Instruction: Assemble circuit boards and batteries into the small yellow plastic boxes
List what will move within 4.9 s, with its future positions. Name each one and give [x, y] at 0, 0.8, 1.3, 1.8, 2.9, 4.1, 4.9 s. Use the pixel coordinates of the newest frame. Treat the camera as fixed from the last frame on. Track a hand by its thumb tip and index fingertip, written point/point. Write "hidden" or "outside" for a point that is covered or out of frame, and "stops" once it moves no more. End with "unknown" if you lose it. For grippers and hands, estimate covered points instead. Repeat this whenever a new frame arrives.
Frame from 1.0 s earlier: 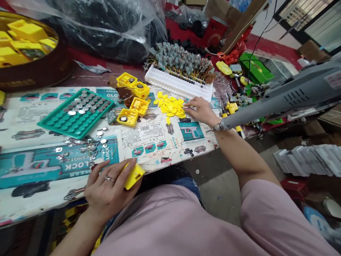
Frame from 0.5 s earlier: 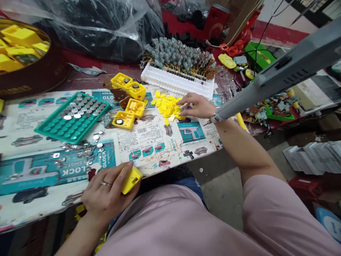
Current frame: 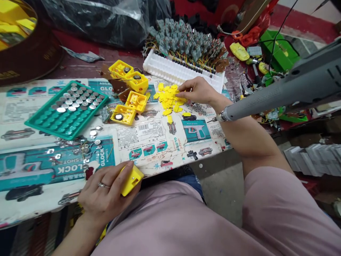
yellow plastic box with circuit board: [132, 180] [90, 214] hidden hidden hidden hidden hidden
open yellow plastic box: [123, 115] [123, 115] [123, 115] [123, 115] [133, 110] [107, 85] [107, 85]
left hand: [137, 173]/[133, 161] [64, 227]/[112, 181] outside/[35, 237] outside outside [2, 187]/[19, 180] outside
right hand: [175, 95]/[176, 92] [230, 78]/[230, 95] unknown

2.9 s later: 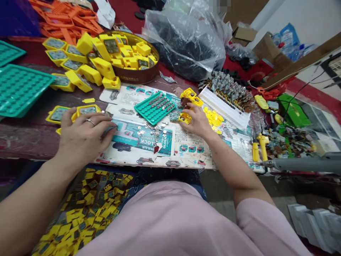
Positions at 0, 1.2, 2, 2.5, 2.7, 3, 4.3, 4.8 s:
yellow plastic box with circuit board: [88, 112] [88, 112] [88, 115] [146, 133] [166, 138] [183, 149] [190, 156] [190, 155]
gray electric screwdriver: [306, 165] [306, 165] [306, 165] [306, 165] [306, 165] [291, 138] hidden [277, 149]
open yellow plastic box: [185, 118] [177, 99] stops
left hand: [115, 127]/[115, 127] [122, 137]/[127, 137] [97, 116]/[89, 95] [139, 124]/[158, 118] [158, 129]/[171, 124] [181, 141]/[184, 131] [186, 162]/[188, 148] [186, 161]/[191, 158]
right hand: [179, 121]/[181, 110] [166, 113]/[165, 113] [172, 127]/[170, 128] unknown

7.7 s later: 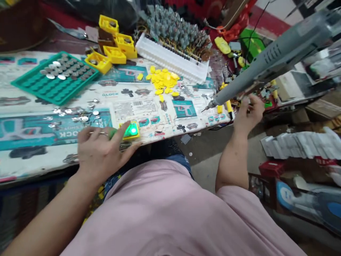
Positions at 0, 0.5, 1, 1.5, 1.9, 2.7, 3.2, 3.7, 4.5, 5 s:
yellow plastic box with circuit board: [130, 130] [131, 133] [116, 138] [110, 143] [114, 139] [123, 132] [126, 127] stops
yellow soldering gun: [229, 106] [229, 97] [214, 99] [185, 103] [128, 110] [211, 107] [190, 142] [185, 144] [184, 149] [184, 150]
left hand: [138, 142]/[131, 116] [140, 137]/[133, 115] [139, 144]/[143, 131] [148, 155]/[155, 133] [124, 85]/[141, 94] [136, 141]/[135, 123] [130, 134]/[128, 118] [129, 134]/[130, 118] [131, 133]/[134, 119] [130, 134]/[130, 117]
right hand: [246, 101]/[247, 95] [228, 101]/[227, 100] unknown

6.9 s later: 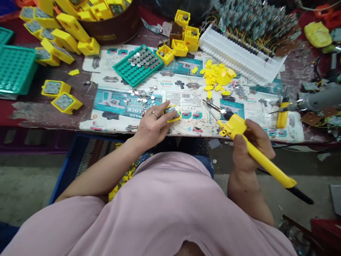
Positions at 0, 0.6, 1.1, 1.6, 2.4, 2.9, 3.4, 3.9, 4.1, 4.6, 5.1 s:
yellow plastic box with circuit board: [172, 114] [172, 112] [175, 124] [177, 136] [174, 136] [168, 129] [171, 132] [152, 140] [126, 162] hidden hidden
yellow plastic box with circuit board: [66, 103] [66, 103] [66, 103] [66, 103] [66, 103] [66, 103] [66, 103] [66, 103] [66, 103] [64, 103] [114, 112]
yellow soldering gun: [246, 142] [242, 132] [217, 128] [206, 139] [205, 143] [208, 143] [212, 141] [188, 139] [198, 132] [202, 131] [207, 129]
left hand: [170, 122]/[176, 113] [162, 108]/[172, 106] [167, 121]/[172, 116] [170, 137]/[173, 129] [165, 147]/[175, 140] [162, 137]/[155, 117] [177, 145]/[157, 118] [149, 154]/[151, 126] [129, 164]/[135, 153] [77, 111]/[53, 98] [128, 123]/[88, 91]
right hand: [233, 135]/[248, 120] [229, 141]/[242, 110] [189, 130]/[196, 114] [179, 137]/[186, 120] [173, 151]/[189, 130] [176, 144]/[194, 133] [184, 137]/[207, 123] [169, 139]/[186, 125] [177, 131]/[196, 119] [181, 127]/[195, 119] [188, 126]/[199, 119]

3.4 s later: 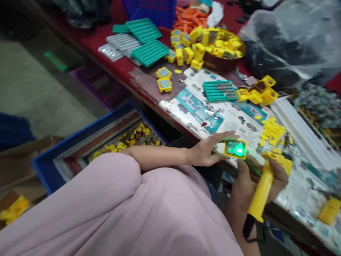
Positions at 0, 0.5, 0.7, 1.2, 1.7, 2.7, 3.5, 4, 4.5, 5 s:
yellow plastic box with circuit board: [235, 149] [212, 144] [163, 145] hidden hidden hidden hidden hidden hidden hidden
yellow plastic box with circuit board: [165, 85] [165, 85] [165, 85] [164, 84] [200, 109] [230, 139] [226, 132] [223, 136] stops
yellow plastic box with circuit board: [164, 73] [164, 73] [164, 73] [164, 73] [164, 73] [164, 73] [164, 73] [164, 73] [174, 66] [197, 94]
yellow soldering gun: [267, 179] [250, 163] [258, 164] [259, 165] [264, 167] [269, 180] [263, 179] [262, 178] [259, 171] [260, 175]
left hand: [229, 162]/[235, 133] [205, 152]/[216, 134] [165, 148]/[174, 144] [167, 93]/[161, 78] [198, 121]/[201, 90] [224, 149]/[233, 123] [224, 128]/[229, 132] [215, 125]/[221, 104] [176, 57]/[175, 55] [193, 83]/[203, 86]
right hand: [237, 160]/[268, 162] [226, 152]/[252, 152] [233, 151]/[258, 153] [238, 150]/[255, 152] [243, 153]/[258, 155] [245, 167]/[262, 166] [242, 168]/[256, 165] [241, 163]/[255, 162] [238, 157]/[250, 157] [238, 161]/[250, 159]

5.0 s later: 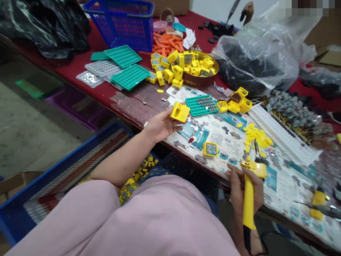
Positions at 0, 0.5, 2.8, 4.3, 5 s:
yellow plastic box with circuit board: [210, 149] [210, 149] [212, 149] [169, 103] [168, 108]
yellow plastic box with circuit board: [180, 112] [189, 142] hidden [166, 118] [162, 124]
yellow soldering gun: [250, 185] [263, 196] outside [336, 189] [336, 189]
green tray of button batteries: [202, 106] [202, 106] [202, 106] [202, 106] [191, 109]
left hand: [174, 105]/[184, 105] [188, 151]/[196, 129] [206, 159]/[209, 139] [164, 99]/[177, 102] [162, 105]/[175, 104]
right hand: [229, 173]/[239, 169] [247, 188]/[246, 179] outside/[338, 182] unknown

